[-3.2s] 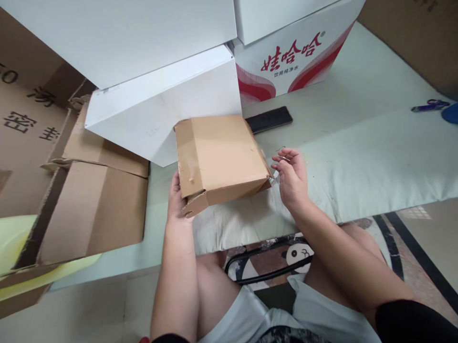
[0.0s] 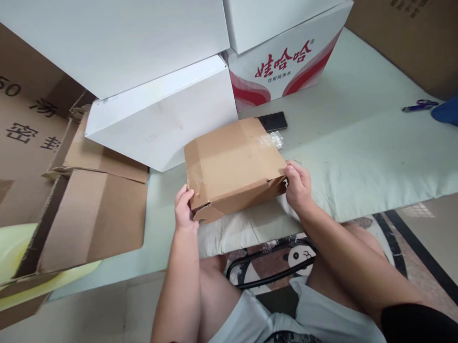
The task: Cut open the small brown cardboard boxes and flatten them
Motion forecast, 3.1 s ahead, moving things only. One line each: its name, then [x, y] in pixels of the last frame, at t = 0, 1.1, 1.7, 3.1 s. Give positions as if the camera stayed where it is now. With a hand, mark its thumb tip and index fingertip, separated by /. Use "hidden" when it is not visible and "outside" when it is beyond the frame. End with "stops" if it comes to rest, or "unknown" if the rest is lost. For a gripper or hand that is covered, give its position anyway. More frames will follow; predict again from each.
right hand: [285, 164]/[291, 181] [284, 163]/[293, 181] [284, 163]/[293, 181] [284, 167]/[280, 182]

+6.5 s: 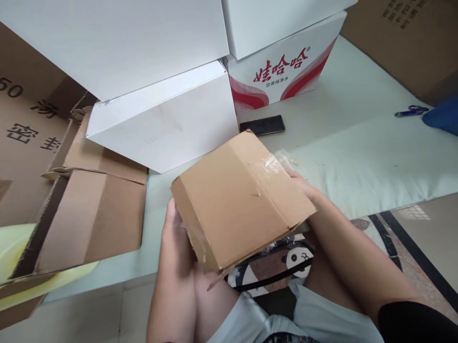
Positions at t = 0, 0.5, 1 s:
left hand: [189, 192]/[211, 189] [183, 186]/[190, 186] [185, 192]/[196, 185]

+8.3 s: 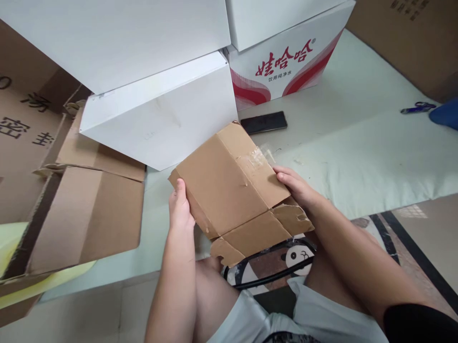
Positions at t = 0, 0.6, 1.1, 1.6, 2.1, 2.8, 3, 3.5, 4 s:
small brown cardboard box with clear tape: [235, 191] [234, 191] [234, 191] [235, 192] [233, 193] [231, 194] [230, 193] [232, 184] [229, 181]
left hand: [178, 177]/[187, 177] [179, 176]/[187, 177] [179, 177]/[186, 177] [179, 177]/[188, 177] [179, 177]/[188, 176] [179, 177]/[186, 177] [179, 177]/[186, 177] [195, 186]/[193, 183] [197, 186]/[189, 181]
right hand: [273, 173]/[259, 176] [270, 172]/[257, 173] [270, 172]/[256, 172] [271, 172]/[256, 172] [268, 176]/[253, 176] [264, 186]/[252, 180] [264, 183]/[256, 182] [268, 175]/[262, 176] [270, 171]/[261, 175]

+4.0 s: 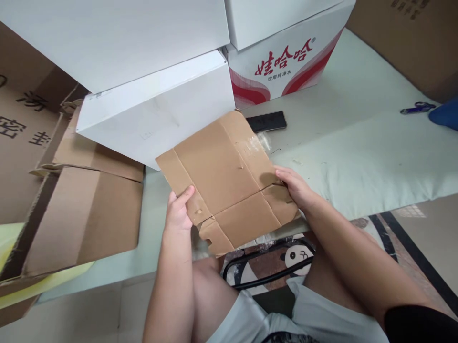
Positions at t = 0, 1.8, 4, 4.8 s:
small brown cardboard box with clear tape: [228, 181] outside [300, 90] [300, 90]
left hand: [196, 186]/[188, 181] [181, 186]/[177, 203] [166, 198]/[166, 217] [213, 213]/[194, 229]
right hand: [269, 171]/[261, 175] [415, 118]/outside unknown

